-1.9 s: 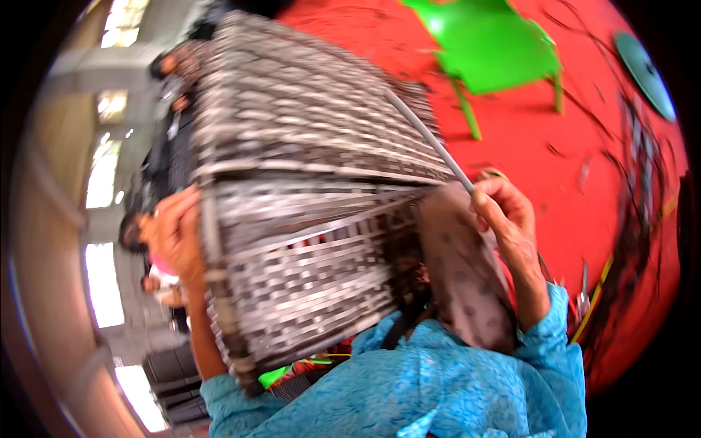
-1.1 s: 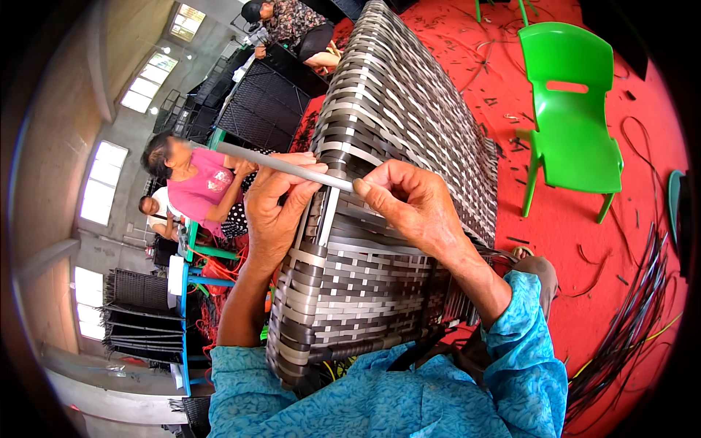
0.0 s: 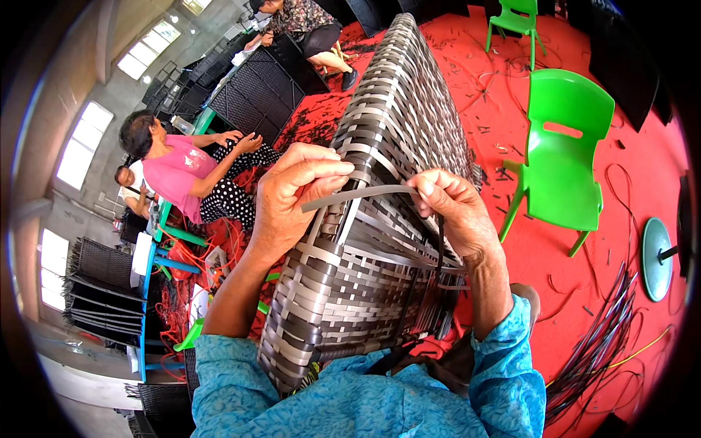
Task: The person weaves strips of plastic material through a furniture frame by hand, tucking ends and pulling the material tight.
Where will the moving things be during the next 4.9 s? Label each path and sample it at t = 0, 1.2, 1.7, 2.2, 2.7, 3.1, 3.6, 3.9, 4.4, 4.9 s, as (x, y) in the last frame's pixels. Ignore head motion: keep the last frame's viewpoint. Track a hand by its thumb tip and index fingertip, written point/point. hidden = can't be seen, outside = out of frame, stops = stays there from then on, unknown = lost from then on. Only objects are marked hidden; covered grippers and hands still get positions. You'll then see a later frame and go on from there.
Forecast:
long gray-brown plastic weaving strip: (378, 191) (372, 195) (382, 184) (371, 205) (371, 200) (369, 200) (367, 199) (373, 197) (365, 201) (364, 195)
left hand: (340, 178)/(347, 163) (340, 182)/(342, 169) (334, 180)/(334, 171) (325, 187)/(335, 171) stops
right hand: (427, 178)/(408, 181) (402, 205)/(398, 196) (414, 201)/(397, 195) (392, 213)/(380, 213) (387, 207)/(375, 202) (384, 204)/(372, 202) (382, 205)/(369, 200) (393, 201)/(380, 199) (379, 202)/(365, 200) (376, 202)/(362, 192)

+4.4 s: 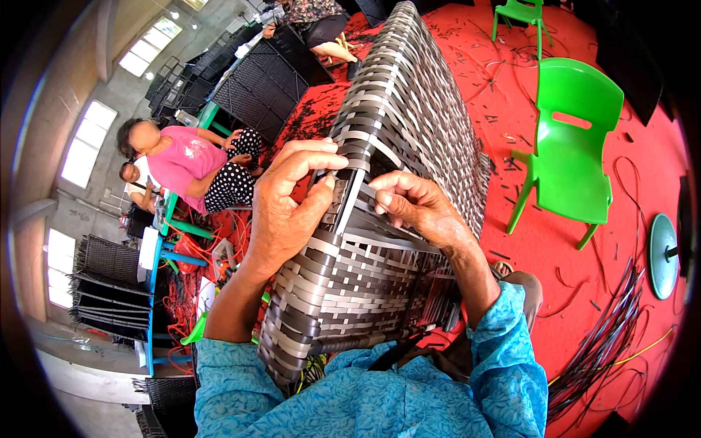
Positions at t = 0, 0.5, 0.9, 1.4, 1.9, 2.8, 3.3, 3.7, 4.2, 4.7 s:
gray and brown woven furniture panel: (381, 192) (380, 192) (378, 192) (380, 192) (381, 192) (385, 192) (390, 193) (394, 191) (392, 195) (392, 208)
long gray-brown plastic weaving strip: (368, 191) (368, 185) (373, 186) (372, 188) (369, 187) (363, 187) (363, 183) (376, 183) (399, 178) (352, 163)
right hand: (383, 192)/(368, 190) (380, 191)/(365, 182) (390, 189)/(376, 185) (388, 192)/(378, 191) (387, 190)/(376, 188) (377, 187)/(365, 191) (378, 184)/(379, 168) (387, 187)/(392, 161) (439, 185)/(438, 169) (323, 147)/(330, 138)

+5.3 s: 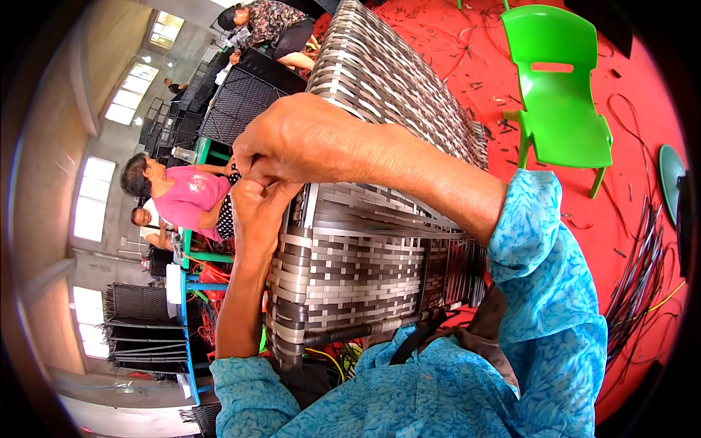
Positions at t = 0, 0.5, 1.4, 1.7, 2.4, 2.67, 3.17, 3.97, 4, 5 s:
gray and brown woven furniture panel: (372, 186) (372, 177) (365, 177) (362, 178) (363, 181) (364, 182) (360, 181) (348, 185) (347, 185) (341, 194)
long gray-brown plastic weaving strip: (261, 160) (271, 219) (309, 128) (324, 138) (330, 178) (326, 181) (327, 180) (335, 175) (336, 175) (402, 237)
left hand: (301, 169)/(294, 160) (300, 172)/(298, 172) (294, 173)/(294, 165) (295, 176)/(293, 168) (292, 176)/(291, 173) (293, 175)/(293, 173) (287, 172)/(293, 173) (290, 185)/(292, 165) (290, 185)/(293, 165) (286, 180)/(293, 158)
right hand: (265, 172)/(252, 163) (347, 300)/(362, 292) (376, 122)/(370, 146) (466, 55)/(380, 49) (341, 183)/(343, 160) (337, 190)/(336, 174) (343, 186)/(336, 171) (353, 174)/(355, 175) (353, 176)/(355, 177) (388, 206)/(392, 208)

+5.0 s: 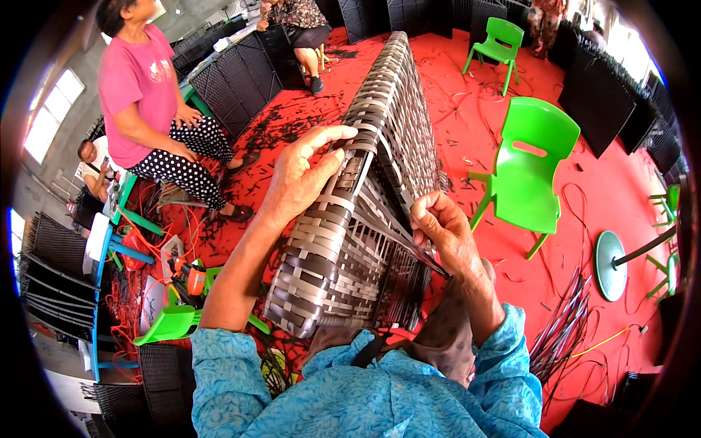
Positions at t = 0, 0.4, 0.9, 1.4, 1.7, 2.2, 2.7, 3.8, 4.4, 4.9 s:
gray and brown woven furniture panel: (372, 186) (377, 188) (377, 188) (377, 188) (377, 188) (377, 188) (370, 184) (432, 192) (460, 212) (470, 227)
long gray-brown plastic weaving strip: (421, 235) (367, 210) (271, 167) (329, 192) (374, 236) (386, 241) (423, 208) (473, 123) (501, 135) (508, 135)
left hand: (339, 153)/(353, 137) (377, 243)/(394, 221) (152, 146)/(166, 120) (185, 139)/(202, 119) (306, 184)/(322, 177) (376, 230)/(390, 215) (322, 160)/(327, 144) (417, 162)/(417, 136) (447, 205)/(445, 165) (444, 226)/(441, 193)
right hand: (419, 207)/(416, 210) (381, 239)/(380, 231) (459, 228)/(458, 223) (617, 329)/(619, 324) (555, 344)/(558, 336) (386, 253)/(380, 235) (428, 219)/(424, 218) (444, 142)/(467, 124) (472, 157)/(495, 132) (484, 155)/(505, 130)

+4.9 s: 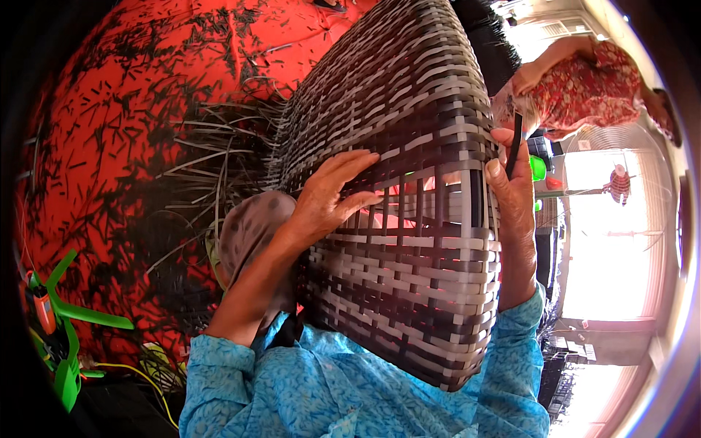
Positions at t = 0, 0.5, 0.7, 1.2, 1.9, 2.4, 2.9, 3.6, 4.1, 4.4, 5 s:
gray and brown woven furniture panel: (394, 192) (395, 193) (399, 192) (397, 188) (396, 185) (398, 184) (395, 168) (388, 176) (397, 198) (404, 195) (405, 195)
long gray-brown plastic weaving strip: (515, 147) (518, 145) (520, 138) (522, 141) (523, 153) (523, 152) (509, 159) (508, 160) (525, 158) (533, 163) (528, 157)
left hand: (377, 194)/(375, 152) (345, 203)/(339, 183) (359, 212)/(348, 185) (378, 189)/(365, 159) (412, 182)/(395, 146) (434, 193)/(423, 150) (423, 211)/(415, 166) (390, 213)/(378, 181) (377, 217)/(360, 185) (367, 213)/(347, 182) (393, 189)/(380, 153)
right hand: (491, 157)/(498, 128) (498, 157)/(500, 130) (501, 152)/(500, 127) (499, 152)/(499, 130) (508, 164)/(504, 140) (507, 160)/(502, 139) (488, 166)/(491, 145) (494, 166)/(501, 144) (511, 165)/(503, 144) (511, 165)/(505, 146) (512, 161)/(507, 140)

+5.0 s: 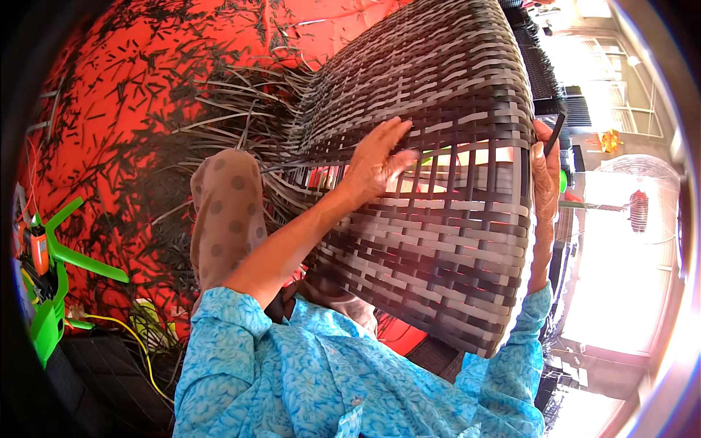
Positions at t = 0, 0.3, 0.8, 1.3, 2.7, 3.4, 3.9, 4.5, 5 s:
gray and brown woven furniture panel: (422, 166) (419, 166) (430, 164) (447, 154) (470, 162) (472, 140) (478, 133) (472, 115) (466, 107)
long gray-brown plastic weaving strip: (553, 136) (551, 133) (550, 134) (540, 136) (523, 104) (483, 116) (493, 107) (480, 87) (479, 87)
left hand: (410, 156)/(400, 119) (409, 148)/(401, 118) (424, 150)/(416, 110) (448, 140)/(444, 104) (508, 123)/(515, 105) (499, 117)/(504, 102) (492, 102)/(495, 97) (492, 103)/(498, 94) (474, 86)/(480, 81)
right hand: (537, 135)/(532, 118) (535, 135)/(530, 119) (530, 134)/(529, 117) (521, 133)/(522, 116) (503, 104)/(502, 87) (481, 135)/(468, 125) (492, 118)/(468, 127) (472, 92)/(455, 113) (474, 93)/(454, 116)

